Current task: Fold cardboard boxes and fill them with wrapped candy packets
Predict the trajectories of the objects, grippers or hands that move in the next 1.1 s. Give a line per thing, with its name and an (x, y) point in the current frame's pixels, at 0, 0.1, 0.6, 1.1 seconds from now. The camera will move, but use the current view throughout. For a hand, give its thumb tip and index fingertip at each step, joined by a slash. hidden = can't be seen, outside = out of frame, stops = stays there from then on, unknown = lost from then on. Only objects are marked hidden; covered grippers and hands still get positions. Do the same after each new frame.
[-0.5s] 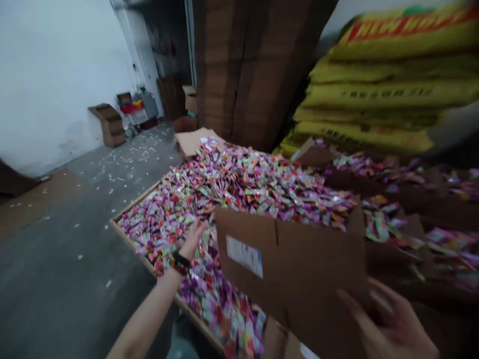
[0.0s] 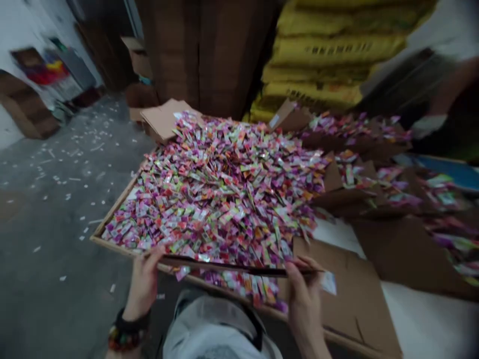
brown cardboard box with white label: (236, 267) (213, 268) (212, 275) (206, 270)
left hand: (165, 249)/(168, 249) (157, 238)/(159, 237) (185, 257)/(186, 254) (198, 299)/(208, 245)
right hand: (296, 270)/(302, 259) (252, 276)/(263, 257) (225, 282)/(217, 242) (202, 307)/(198, 263)

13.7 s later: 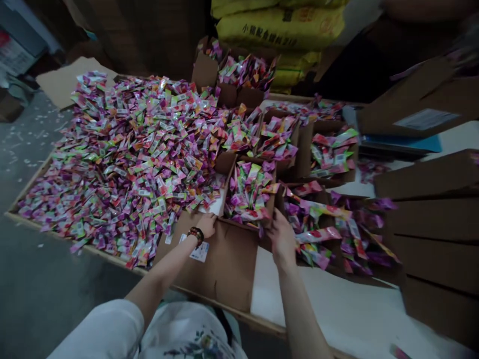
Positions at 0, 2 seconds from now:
brown cardboard box with white label: (249, 194) (155, 209)
flattened cardboard box with white label: (213, 259) (70, 265)
left hand: (218, 225)/(219, 219) outside/(16, 278)
right hand: (272, 223)/(268, 215) (141, 248)/(151, 251)

